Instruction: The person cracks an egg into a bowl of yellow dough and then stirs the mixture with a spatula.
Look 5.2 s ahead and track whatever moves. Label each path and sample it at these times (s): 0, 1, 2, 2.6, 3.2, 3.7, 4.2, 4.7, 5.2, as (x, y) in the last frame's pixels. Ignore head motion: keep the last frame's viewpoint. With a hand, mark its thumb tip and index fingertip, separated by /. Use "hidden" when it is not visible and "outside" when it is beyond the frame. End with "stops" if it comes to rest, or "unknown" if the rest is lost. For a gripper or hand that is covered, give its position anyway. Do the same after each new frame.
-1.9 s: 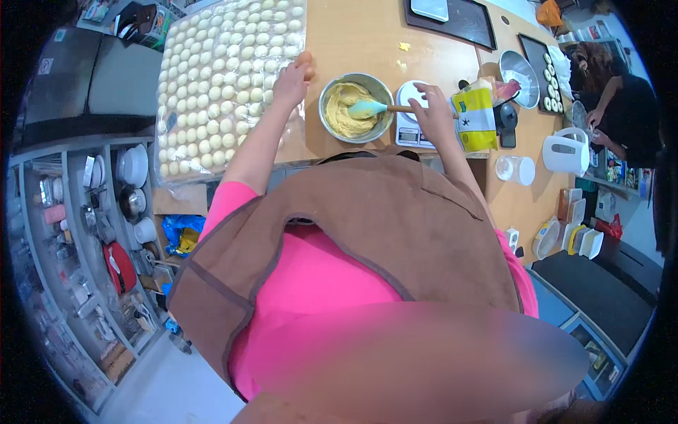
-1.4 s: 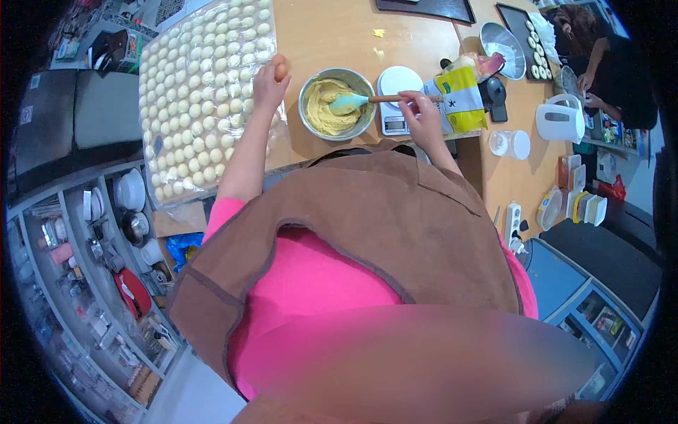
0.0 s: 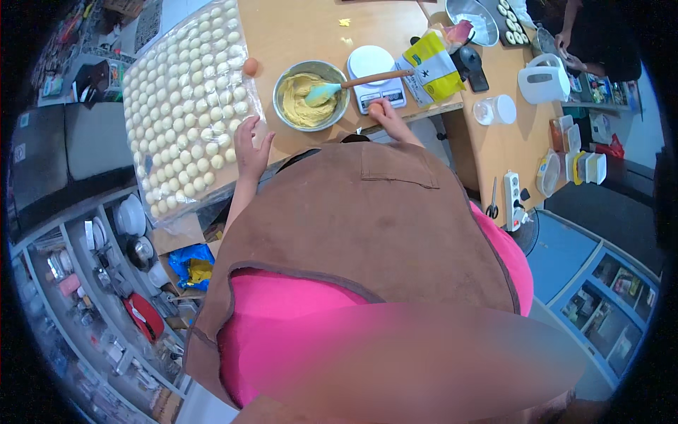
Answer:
brown egg: (375, 108) (332, 92) (305, 91) (308, 91) (306, 91) (301, 93) (301, 92) (297, 92) (308, 85)
left hand: (272, 131)/(258, 115) (310, 106)/(304, 81) (313, 97)/(301, 81) (308, 95)/(303, 85) (307, 96)/(301, 85) (297, 101)/(298, 84) (295, 99)/(298, 88) (295, 101)/(293, 81) (299, 88)/(294, 83)
right hand: (371, 109)/(371, 102) (340, 77)/(329, 81) (312, 77)/(318, 76) (309, 94)/(313, 79) (311, 91)/(310, 78) (315, 90)/(306, 78) (321, 93)/(312, 79) (324, 90)/(316, 77) (314, 85)/(313, 70)

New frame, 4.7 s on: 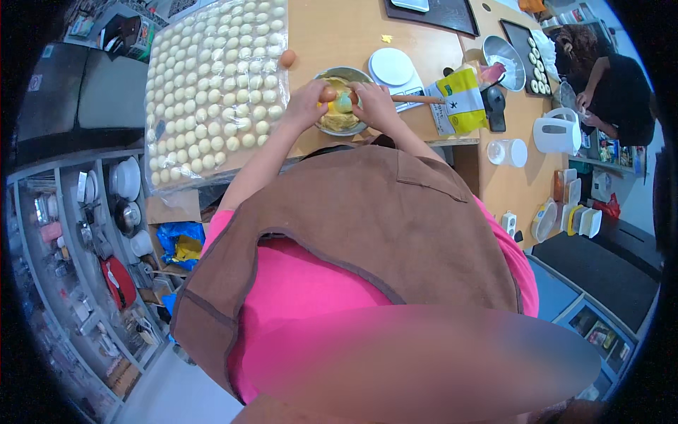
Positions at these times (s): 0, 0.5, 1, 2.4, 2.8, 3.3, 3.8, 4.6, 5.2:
teal spatula with wooden handle: (395, 98) (395, 98) (395, 98) (395, 98) (395, 98) (387, 100) (389, 96) (384, 104) (377, 85)
left hand: (325, 103)/(328, 83) (332, 91)/(327, 85) (335, 92)/(331, 86) (275, 105)/(250, 90) (281, 103)/(253, 86) (309, 115)/(308, 108) (313, 107)/(312, 103) (313, 102)/(311, 98) (312, 100)/(312, 95)
right hand: (356, 99)/(351, 85) (349, 92)/(351, 77) (340, 103)/(346, 76) (465, 122)/(478, 124) (479, 128)/(489, 127) (397, 104)/(400, 94) (403, 96)/(402, 95) (392, 108)/(392, 103) (393, 85)/(384, 82)

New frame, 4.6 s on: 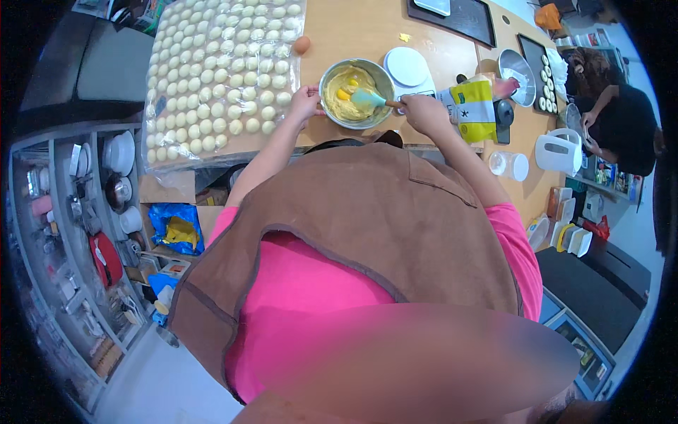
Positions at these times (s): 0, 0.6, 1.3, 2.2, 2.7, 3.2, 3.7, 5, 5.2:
teal spatula with wooden handle: (397, 104) (395, 84) (416, 106) (386, 108) (384, 106) (384, 124) (380, 126) (391, 85) (391, 86)
left hand: (323, 92)/(321, 88) (323, 89)/(323, 85) (324, 89)/(325, 84) (315, 101)/(313, 96) (315, 96)/(313, 91) (326, 86)/(322, 82) (324, 105)/(317, 99) (320, 101)/(316, 85) (312, 97)/(307, 80)
right hand: (405, 108)/(405, 103) (410, 86)/(401, 82) (427, 104)/(425, 99) (391, 114)/(381, 100) (398, 112)/(387, 103) (391, 121)/(389, 129) (382, 125)/(381, 122) (407, 96)/(393, 81) (410, 95)/(404, 82)

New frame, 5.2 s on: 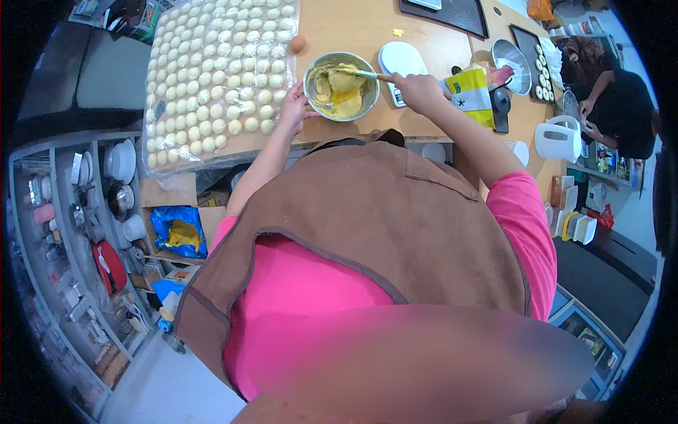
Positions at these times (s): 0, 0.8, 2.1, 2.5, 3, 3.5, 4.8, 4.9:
teal spatula with wooden handle: (387, 78) (377, 120) (372, 124) (380, 98) (394, 84) (401, 106) (378, 103) (379, 102)
left hand: (310, 94)/(304, 78) (315, 94)/(310, 80) (311, 98)/(306, 85) (310, 92)/(309, 77) (308, 88)/(309, 75) (316, 82)/(315, 70) (310, 97)/(308, 87) (309, 98)/(308, 87)
right hand: (405, 87)/(399, 75) (377, 112)/(374, 128) (380, 119)/(371, 132) (396, 102)/(387, 91) (414, 87)/(409, 83) (411, 102)/(412, 110) (390, 108)/(376, 101) (387, 106)/(374, 97)

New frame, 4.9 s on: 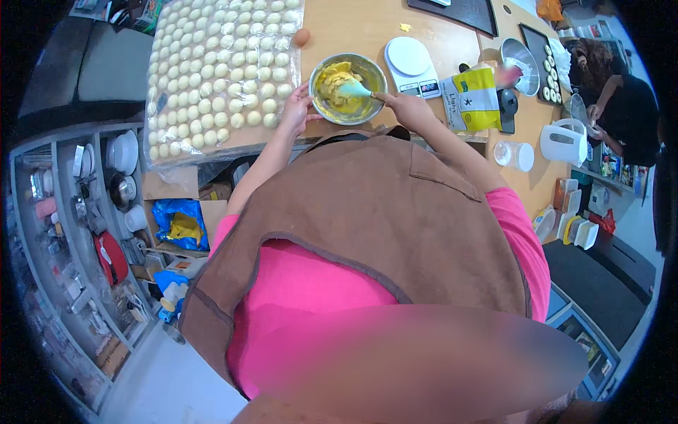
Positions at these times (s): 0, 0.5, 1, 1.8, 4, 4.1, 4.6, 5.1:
teal spatula with wooden handle: (383, 98) (379, 119) (384, 91) (381, 95) (380, 118) (381, 115) (386, 108) (399, 104)
right hand: (392, 103)/(379, 93) (383, 110)/(377, 116) (402, 100)/(381, 87) (396, 104)/(387, 91) (382, 113)/(376, 108) (387, 108)/(378, 109) (387, 114)/(380, 102) (412, 106)/(392, 95)

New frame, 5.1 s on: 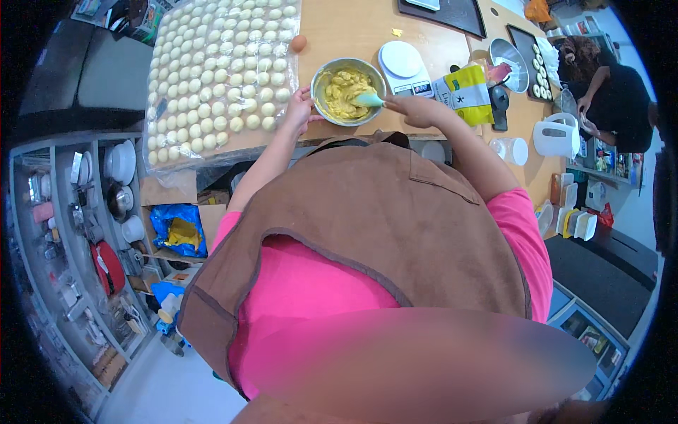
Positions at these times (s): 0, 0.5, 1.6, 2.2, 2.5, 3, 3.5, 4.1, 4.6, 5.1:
teal spatula with wooden handle: (394, 104) (376, 79) (373, 77) (384, 86) (389, 73) (376, 65) (375, 75) (371, 68) stops
right hand: (407, 104)/(386, 95) (365, 82)/(369, 82) (380, 53)/(375, 69) (376, 71)/(380, 85) (385, 55)/(385, 72) (372, 46)/(372, 63) (367, 58)/(368, 75) (365, 50)/(366, 66) stops

